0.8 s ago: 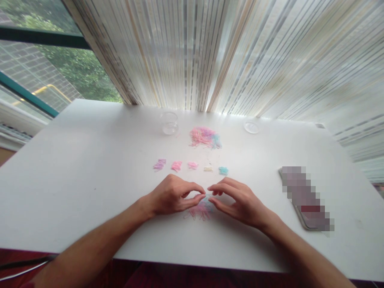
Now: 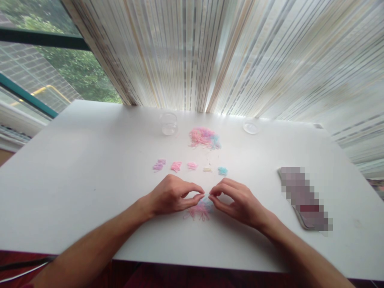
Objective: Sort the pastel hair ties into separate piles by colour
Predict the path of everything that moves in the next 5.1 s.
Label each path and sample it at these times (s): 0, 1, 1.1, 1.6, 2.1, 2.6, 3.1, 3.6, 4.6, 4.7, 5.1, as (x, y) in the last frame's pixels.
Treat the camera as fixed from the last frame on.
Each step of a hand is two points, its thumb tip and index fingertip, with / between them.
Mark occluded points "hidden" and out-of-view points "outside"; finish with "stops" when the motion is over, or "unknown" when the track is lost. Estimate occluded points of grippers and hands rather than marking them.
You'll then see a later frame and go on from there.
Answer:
light pink hair tie: (206, 196) (207, 197) (207, 196) (206, 194) (192, 173) (193, 172) (193, 168) (193, 167) hidden hidden hidden
light blue hair tie: (209, 197) (209, 198) (210, 197) (211, 194) (217, 185) (227, 175) (225, 176) stops
left hand: (200, 194)/(203, 195) (200, 195)/(202, 196) (200, 195)/(202, 195) (201, 194)/(202, 194) (186, 173)/(187, 170) (187, 173)/(185, 176) (187, 166)/(186, 168) (188, 165)/(185, 168) (194, 184)/(198, 184) stops
right hand: (213, 196)/(213, 199) (215, 196)/(214, 200) (215, 195)/(214, 199) (217, 194)/(215, 197) (223, 185)/(220, 187) (233, 174)/(231, 177) (231, 176)/(230, 178) (230, 178)/(231, 180) (233, 177)/(232, 179) (231, 178)/(231, 180) (230, 179)/(230, 181)

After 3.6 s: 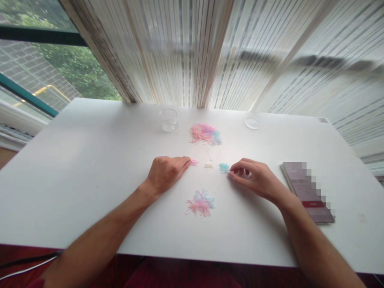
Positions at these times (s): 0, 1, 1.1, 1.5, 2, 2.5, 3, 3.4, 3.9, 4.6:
left hand: (189, 161)/(186, 164) (195, 179)/(199, 180) (195, 179)/(198, 179) (194, 179)/(198, 179) (195, 179)/(198, 179) (194, 182)/(198, 183) (199, 203)/(200, 201) (197, 199)/(200, 200) (200, 200)/(201, 200) (198, 197)/(202, 192)
right hand: (231, 174)/(233, 175) (234, 173)/(233, 175) (233, 174)/(232, 176) (231, 174)/(231, 176) (231, 173)/(232, 176) (232, 172)/(235, 175) (213, 204)/(209, 202) (214, 201)/(210, 203) (209, 202)/(208, 202) (213, 197)/(210, 199)

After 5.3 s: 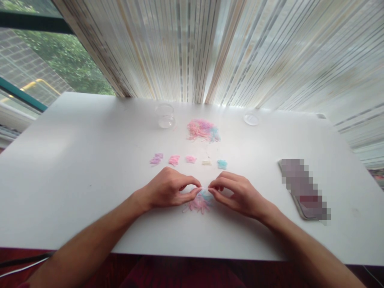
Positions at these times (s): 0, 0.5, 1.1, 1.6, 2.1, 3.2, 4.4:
light pink hair tie: (205, 189) (205, 187) (206, 186) (205, 185) (203, 180) (190, 162) hidden
left hand: (198, 189)/(199, 189) (197, 186)/(200, 187) (198, 185)/(199, 185) (198, 185)/(199, 185) (195, 180)/(198, 180) (183, 162)/(184, 161) (193, 191)/(198, 191)
right hand: (212, 190)/(211, 193) (213, 188)/(213, 191) (214, 186)/(214, 189) (214, 185)/(213, 188) (214, 185)/(211, 184) (214, 185)/(209, 185) (211, 193)/(207, 194)

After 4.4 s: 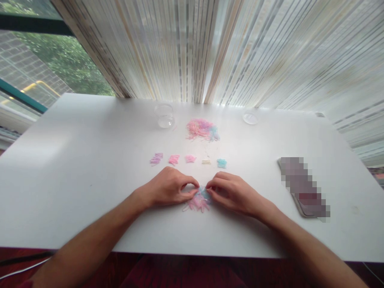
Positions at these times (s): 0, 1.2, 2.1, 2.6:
right hand: (211, 191)/(207, 193) (206, 199)/(203, 196) (208, 197)/(205, 198) (210, 191)/(207, 191)

